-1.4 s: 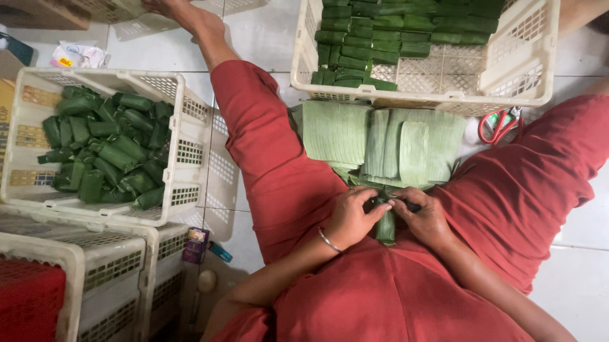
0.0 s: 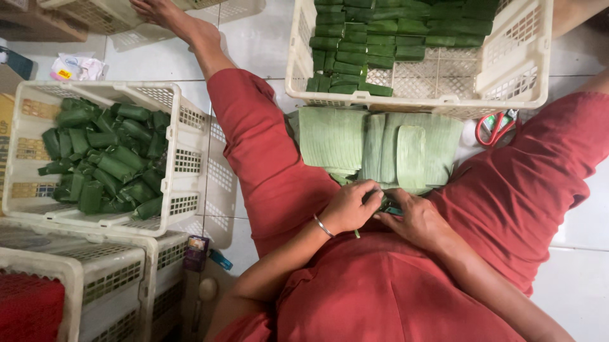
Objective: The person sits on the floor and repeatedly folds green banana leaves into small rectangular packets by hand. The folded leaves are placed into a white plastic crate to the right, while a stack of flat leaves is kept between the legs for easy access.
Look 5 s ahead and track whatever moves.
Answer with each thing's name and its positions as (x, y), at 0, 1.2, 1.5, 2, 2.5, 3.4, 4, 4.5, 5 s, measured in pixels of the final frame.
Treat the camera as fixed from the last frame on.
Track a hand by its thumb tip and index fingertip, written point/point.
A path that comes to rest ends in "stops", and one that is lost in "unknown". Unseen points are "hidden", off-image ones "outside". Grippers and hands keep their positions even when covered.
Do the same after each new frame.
small teal stapler: (393, 211) (418, 158) (416, 159) (420, 156) (421, 156) (416, 187) (413, 178) (411, 173) (409, 168)
inner banana leaf wrapper: (332, 139) (332, 139) (332, 139) (330, 135) (336, 132) (392, 159) (388, 169) (382, 171) (382, 171)
small green leaf roll: (410, 53) (410, 53) (410, 53) (410, 53) (410, 53) (410, 53) (410, 53) (410, 53) (407, 72)
left hand: (381, 194)/(377, 193) (188, 159)/(188, 148) (356, 167)/(353, 156) (348, 170)/(342, 159) (340, 147)/(336, 141) (361, 142)/(377, 147) (381, 161)/(378, 165) (379, 166)/(379, 166) (378, 167)/(381, 173)
right hand: (380, 217)/(390, 192) (410, 158)/(418, 147) (399, 161)/(420, 139) (408, 158)/(420, 142) (416, 151)/(415, 144) (399, 172)/(395, 163) (400, 183)/(402, 180) (417, 68)/(411, 57) (415, 88)/(419, 69)

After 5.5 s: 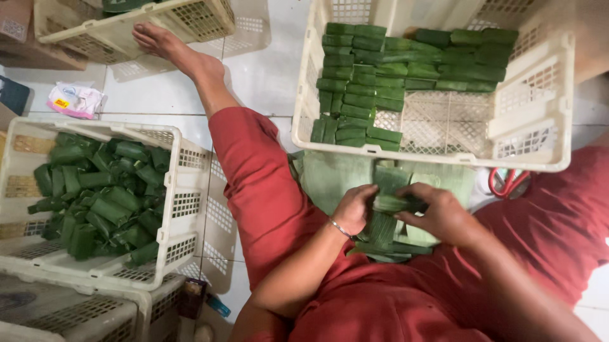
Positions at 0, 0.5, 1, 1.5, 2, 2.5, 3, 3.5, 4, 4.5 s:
small teal stapler: (416, 205) (414, 213) (413, 220) (412, 227) (409, 213) (432, 201) (440, 193) (432, 205) (422, 219) (420, 218)
inner banana leaf wrapper: (386, 209) (380, 202) (395, 206) (390, 211) (393, 214) (413, 181) (415, 186) hidden hidden hidden
outer banana leaf wrapper: hidden hidden hidden hidden (397, 173) (397, 180) (395, 187) (401, 211) (387, 203) (395, 204)
left hand: (374, 187)/(383, 191) (376, 186)/(378, 179) (387, 203)/(390, 204) (378, 203)/(389, 204) (388, 204)/(377, 209) (391, 174)/(383, 175) (383, 174)/(384, 172) (404, 211)/(404, 195) (390, 207)/(390, 190) (393, 206)/(393, 188)
right hand: (399, 217)/(398, 194) (399, 234)/(392, 218) (406, 217)/(415, 205) (393, 223)/(397, 207) (393, 224)/(393, 208) (417, 180)/(420, 175) (421, 188)/(424, 178) (406, 207)/(407, 201) (406, 216)/(402, 197) (401, 214)/(408, 191)

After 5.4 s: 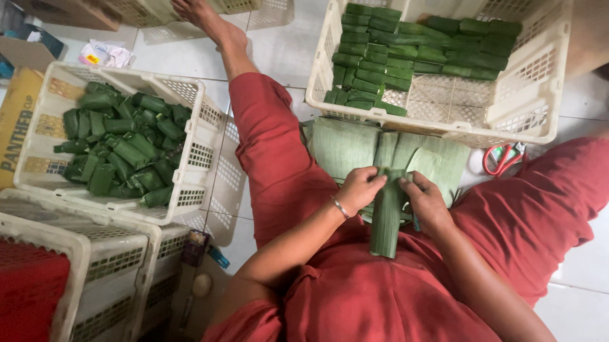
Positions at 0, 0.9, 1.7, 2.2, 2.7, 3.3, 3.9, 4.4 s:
small teal stapler: (416, 219) hidden (412, 233) (404, 222) (391, 222) (433, 206) (428, 224) (415, 228)
outer banana leaf wrapper: (386, 214) (387, 228) (380, 213) (368, 227) (360, 233) (388, 184) (392, 225) (383, 238)
left hand: (388, 179)/(387, 179) (394, 203)/(387, 190) (382, 180)/(393, 189) (387, 201)/(385, 203) (384, 208)/(382, 208) (362, 168)/(387, 167) (394, 208)/(394, 193) (383, 216)/(385, 214)
right hand: (402, 182)/(398, 183) (402, 200)/(401, 195) (414, 199)/(406, 198) (390, 232)/(396, 204) (384, 226)/(398, 216) (414, 208)/(418, 186) (408, 206)/(411, 200) (398, 221)/(396, 212)

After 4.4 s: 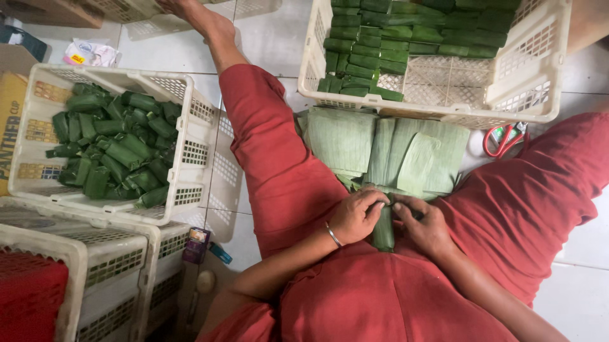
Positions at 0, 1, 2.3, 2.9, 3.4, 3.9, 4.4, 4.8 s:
small teal stapler: (416, 214) (418, 212) (397, 217) (393, 201) (406, 178) (410, 178) (414, 178) (409, 201)
outer banana leaf wrapper: (383, 226) (386, 227) (371, 218) (330, 189) (91, 88) hidden hidden hidden
inner banana leaf wrapper: hidden (340, 139) (340, 139) (340, 139) (340, 139) (340, 138) (347, 139) (391, 161)
left hand: (382, 204)/(385, 201) (392, 204)/(385, 201) (385, 199)/(383, 196) (328, 168)/(332, 171) (360, 173)/(355, 158) (358, 173)/(352, 159) (354, 159)/(346, 158) (373, 179)/(376, 177)
right hand: (398, 208)/(396, 199) (398, 207)/(397, 204) (384, 225)/(391, 200) (382, 202)/(383, 176) (392, 174)/(399, 170) (398, 177)/(400, 173) (400, 172)/(399, 170) (401, 167)/(392, 179)

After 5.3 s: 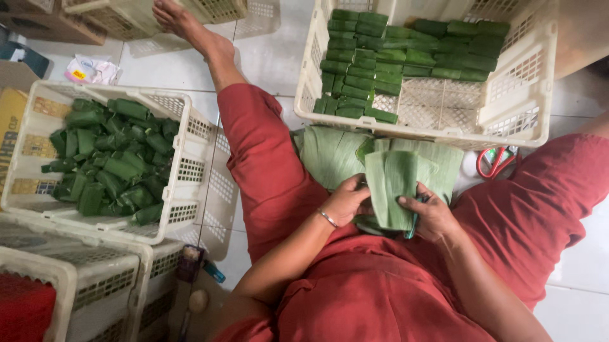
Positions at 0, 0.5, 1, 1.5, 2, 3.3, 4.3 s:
small teal stapler: (415, 217) (421, 207) (425, 198) (429, 188) (434, 177) hidden (418, 185)
inner banana leaf wrapper: (392, 188) (387, 194) (381, 200) (381, 201) (383, 190) (383, 184) (401, 185)
small green leaf roll: (474, 75) (474, 75) (462, 80) (452, 83) (408, 174) hidden hidden
left hand: (371, 187)/(376, 182) (385, 188)/(387, 185) (378, 197)/(381, 192) (380, 196)/(383, 197) (377, 183)/(383, 182) (374, 187)/(379, 192) (383, 169)/(381, 169)
right hand: (401, 200)/(399, 182) (404, 204)/(405, 199) (460, 80)/(463, 72) (449, 97)/(458, 82) (420, 189)/(417, 173) (385, 216)/(381, 201) (401, 184)/(406, 177)

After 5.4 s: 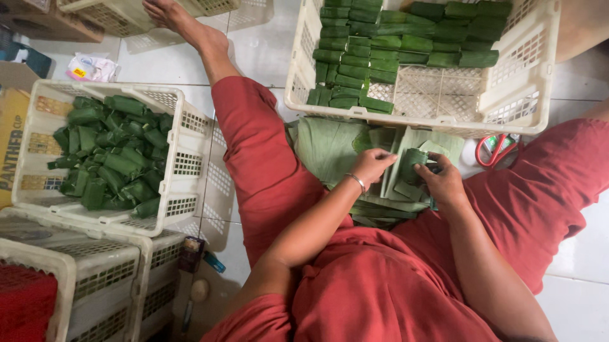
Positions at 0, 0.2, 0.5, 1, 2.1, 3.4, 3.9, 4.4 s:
small teal stapler: (433, 170) (432, 168) (440, 172) (414, 207) (398, 200) (412, 223) (415, 217) (419, 212)
inner banana leaf wrapper: (412, 166) (411, 166) (419, 164) (398, 180) hidden hidden hidden hidden
outer banana leaf wrapper: (393, 163) (392, 164) (387, 169) (378, 188) (377, 177) (379, 225) (377, 233) (382, 232)
left hand: (396, 156)/(392, 156) (395, 154)/(390, 156) (376, 153)/(374, 154) (366, 174)/(375, 167) (387, 192)/(377, 157) (378, 187)/(383, 182) (378, 197)/(383, 191) (382, 194)/(386, 195)
right hand: (416, 165)/(425, 155) (415, 164)/(423, 154) (420, 167)/(433, 154) (402, 185)/(407, 174) (382, 198)/(392, 176) (397, 184)/(395, 184) (387, 203)/(392, 189) (397, 205)/(397, 199)

